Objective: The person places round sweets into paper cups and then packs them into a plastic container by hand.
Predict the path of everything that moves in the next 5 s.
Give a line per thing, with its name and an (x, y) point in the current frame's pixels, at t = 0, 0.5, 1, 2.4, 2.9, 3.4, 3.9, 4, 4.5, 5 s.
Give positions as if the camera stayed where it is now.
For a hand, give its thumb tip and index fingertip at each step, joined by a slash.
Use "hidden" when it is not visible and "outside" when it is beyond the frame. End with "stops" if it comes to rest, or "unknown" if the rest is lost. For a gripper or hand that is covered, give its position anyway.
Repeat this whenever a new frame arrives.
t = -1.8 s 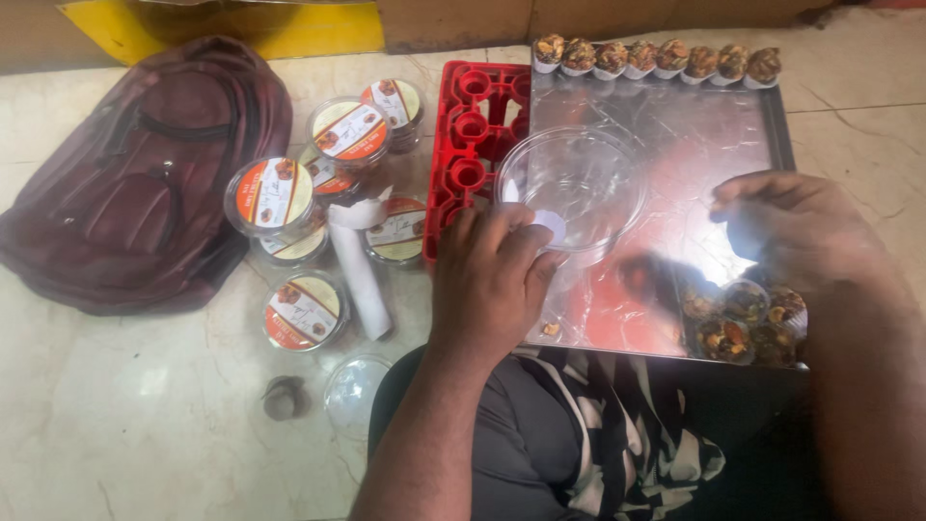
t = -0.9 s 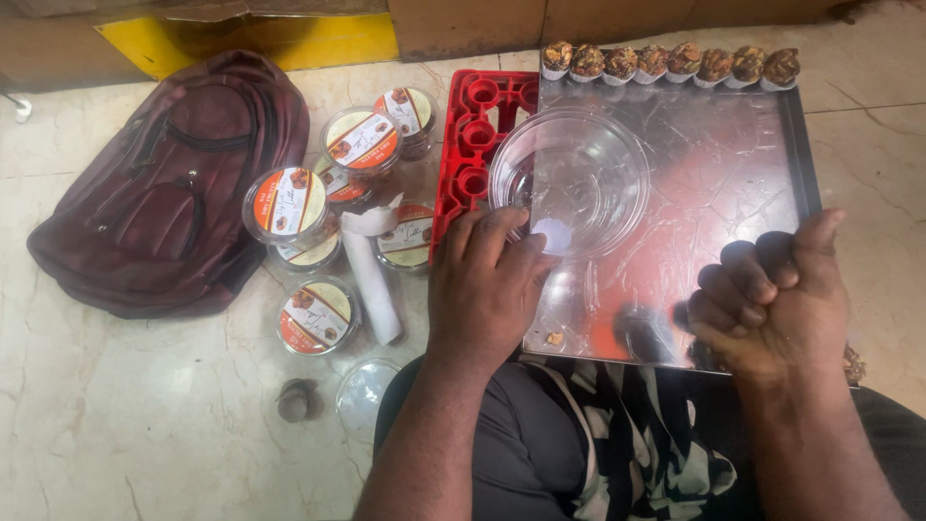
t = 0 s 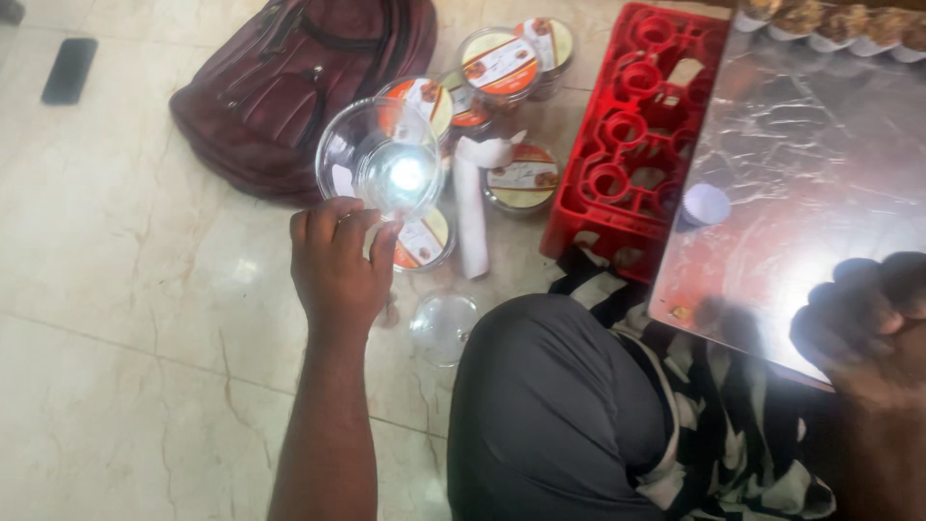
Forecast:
empty clear plastic container: (379, 159) (282, 283) (300, 269) stops
round lid with orange label: (420, 239) (420, 239) (420, 239) (706, 209) (755, 262) (760, 279) (751, 295) (759, 293) (768, 302) (773, 307)
clear plastic container of sweets: (424, 245) (424, 245) (424, 245) (706, 219) (756, 267) (758, 283) (750, 298) (757, 297) (762, 303) (767, 310)
left hand: (393, 228)/(374, 217) (339, 304)/(324, 305) (374, 254)/(352, 246) (660, 155)/(663, 142) (740, 190)/(730, 195) (746, 213)/(702, 217) (817, 208)/(781, 215) (819, 197)/(784, 209) (777, 159)/(737, 193) (824, 183)/(740, 209)
right hand: (913, 267)/(893, 287) (852, 260)/(856, 273) (854, 288)/(866, 305) (759, 306)/(786, 276) (811, 224)/(824, 212) (789, 233)/(832, 209) (781, 240)/(810, 222) (795, 226)/(807, 208) (801, 215)/(805, 223) (795, 222)/(810, 233)

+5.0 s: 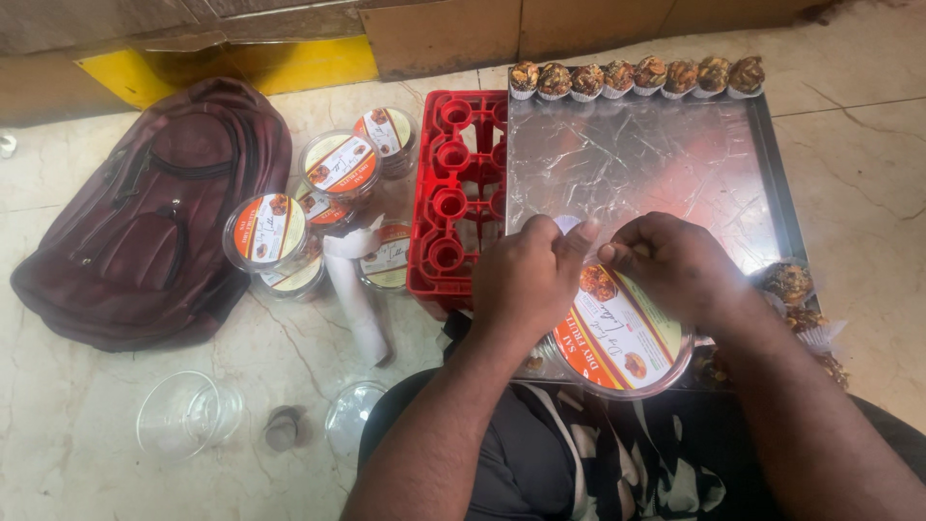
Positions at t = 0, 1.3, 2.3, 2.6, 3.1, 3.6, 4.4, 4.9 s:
round lid with orange label: (618, 326) (560, 258) (563, 274) (572, 275) (644, 382) (609, 417) (364, 333) (387, 372)
clear plastic container of sweets: (611, 331) (563, 265) (563, 280) (572, 281) (559, 279) (573, 287) (611, 294) (616, 282)
left hand: (597, 228)/(558, 256) (500, 202)/(506, 213) (523, 214)/(514, 235) (545, 220)/(516, 234) (694, 474)/(672, 463) (652, 520)/(620, 508) (380, 347)/(362, 332) (351, 353)/(335, 334)
right hand: (607, 253)/(626, 256) (644, 302)/(633, 274) (628, 280)/(614, 297) (632, 283)/(629, 311) (692, 280)/(681, 251) (627, 289)/(636, 284) (673, 314)/(696, 314) (669, 290)/(685, 288)

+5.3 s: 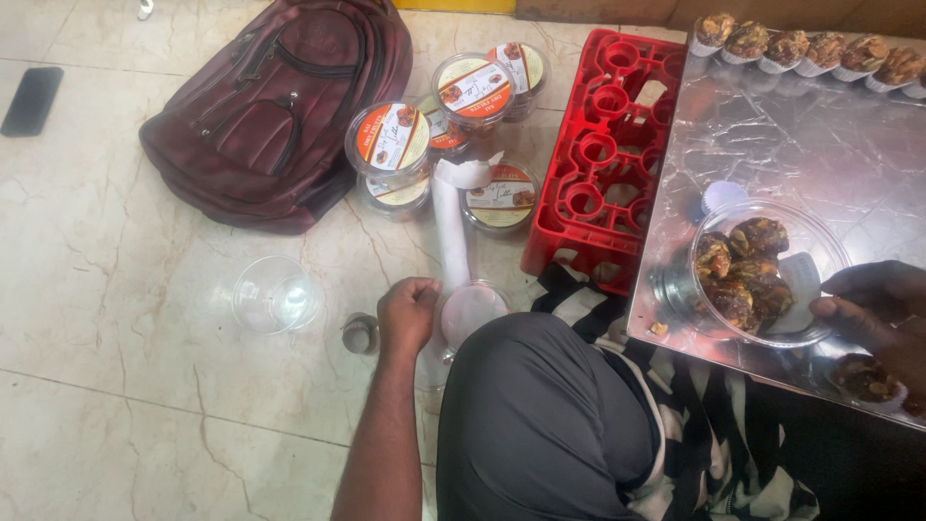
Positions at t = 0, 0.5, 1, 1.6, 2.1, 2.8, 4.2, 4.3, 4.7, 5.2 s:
clear plastic container of sweets: (764, 272) (796, 291) stops
white fluted paper cup: hidden hidden hidden hidden (714, 181) (678, 167) (862, 155) (835, 189) (827, 238) (839, 232)
round dry fruit sweet: hidden hidden hidden hidden hidden (736, 278) outside outside outside outside
left hand: (437, 284)/(431, 288) (427, 287)/(417, 264) (448, 253)/(447, 216) (692, 216)/(721, 194) (716, 212)/(697, 196) (698, 189)/(673, 173) (842, 153)/(829, 126) (835, 175)/(818, 151) (820, 205)/(810, 152) (883, 244)/(875, 194)
right hand: (821, 299)/(834, 292) (839, 289)/(851, 291) (820, 264)/(842, 244) (864, 237)/(856, 215) (837, 268)/(850, 249) (726, 307)/(732, 256) outside outside outside outside

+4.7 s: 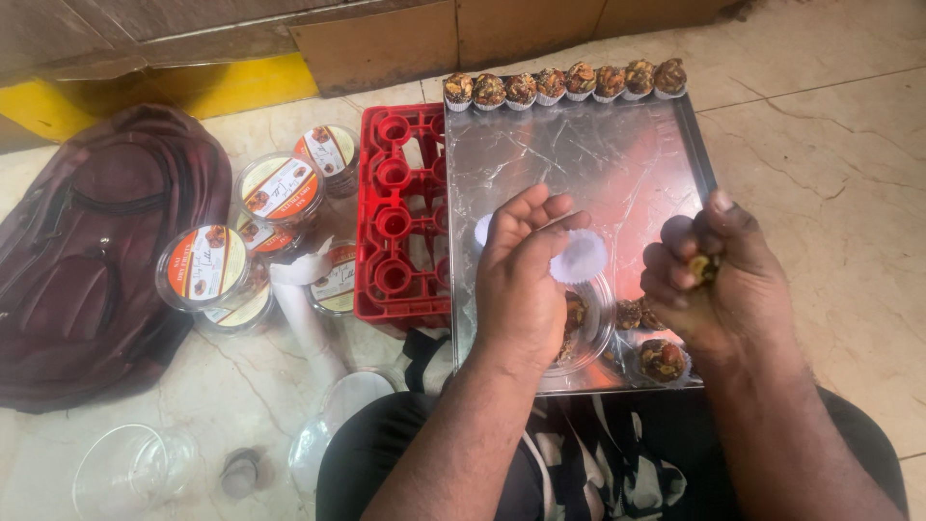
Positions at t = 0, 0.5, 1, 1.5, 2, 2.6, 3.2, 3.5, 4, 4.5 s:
white fluted paper cup: (577, 256) (585, 250) (592, 243) (600, 236) (568, 226) (629, 255) (605, 283) (570, 232) (476, 137) (462, 129)
round dry fruit sweet: (702, 268) (708, 246) (776, 280) (731, 234) (708, 279) (654, 258) (605, 271) (563, 226) (475, 129) (460, 119)
left hand: (557, 234)/(544, 187) (603, 257)/(589, 216) (577, 298)/(565, 276) (571, 227)/(560, 223) (527, 204)/(541, 191) (582, 239)/(612, 223) (562, 236)/(602, 220) (541, 208)/(535, 186) (397, 197)/(406, 184) (411, 200)/(403, 181)
right hand: (727, 195)/(713, 246) (723, 209)/(718, 203) (823, 188)/(801, 271) (766, 177)/(717, 189) (720, 201)/(725, 255) (623, 290)/(647, 227) (603, 315)/(606, 238) (590, 244)/(589, 190) (497, 143)/(504, 115) (498, 136)/(503, 114)

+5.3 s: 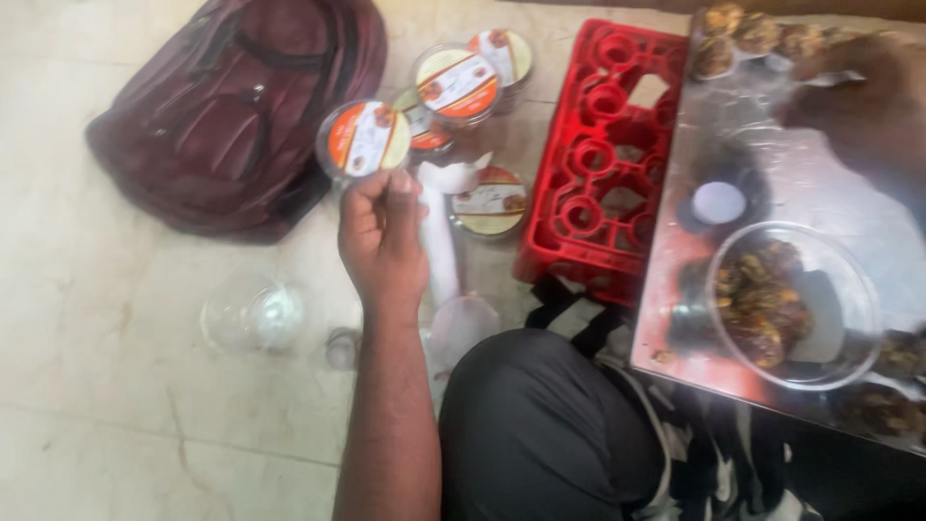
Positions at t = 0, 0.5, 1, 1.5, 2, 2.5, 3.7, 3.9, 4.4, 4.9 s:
grey-white paper cup: hidden (348, 341) (350, 310) (472, 205) (734, 134) (691, 141) (800, 192) (795, 190) (803, 179) (808, 194)
round dry fruit sweet: hidden hidden hidden (744, 266) outside outside outside outside outside (811, 179)
left hand: (400, 188)/(402, 184) (349, 331)/(339, 330) (351, 322)/(343, 318) (469, 204)/(460, 195) (743, 112)/(713, 119) (691, 83)/(696, 98) (794, 161)/(772, 138) (791, 158)/(763, 137) (787, 162)/(771, 146) (798, 159)/(782, 143)

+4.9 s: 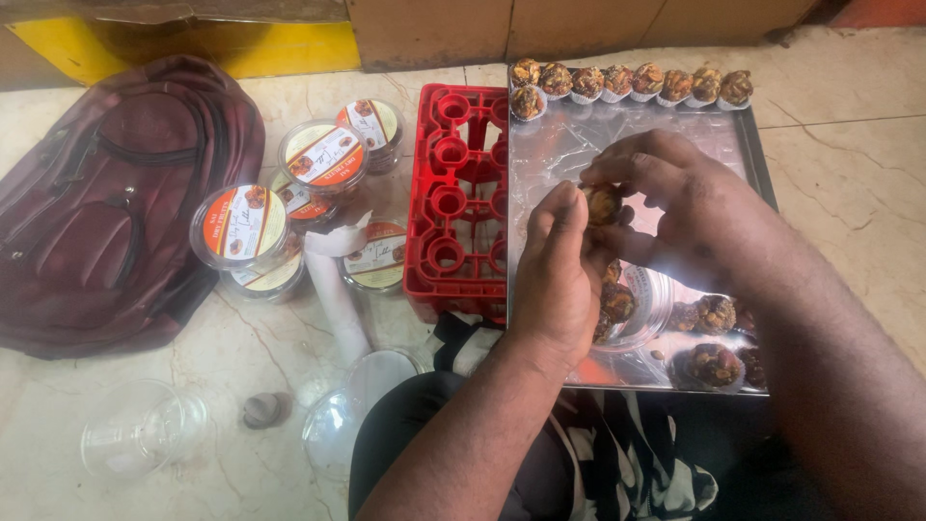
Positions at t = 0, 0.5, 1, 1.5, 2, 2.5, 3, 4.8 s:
grey-white paper cup: (605, 216) (609, 194) (571, 125) (558, 120) stops
round dry fruit sweet: (602, 204) (609, 181) (572, 115) (560, 109) stops
left hand: (569, 194)/(581, 180) (582, 184)/(563, 176) (542, 176)/(539, 168) (586, 202)/(567, 189) (588, 202)/(570, 191) (580, 201)/(570, 194) (586, 202)/(576, 198) (269, 390)/(262, 389)
right hand: (599, 237)/(597, 175) (615, 207)/(613, 155) (573, 137)/(590, 102) (575, 125)/(577, 101) (584, 121)/(580, 96) (584, 127)/(595, 110) (579, 130)/(578, 105) unknown

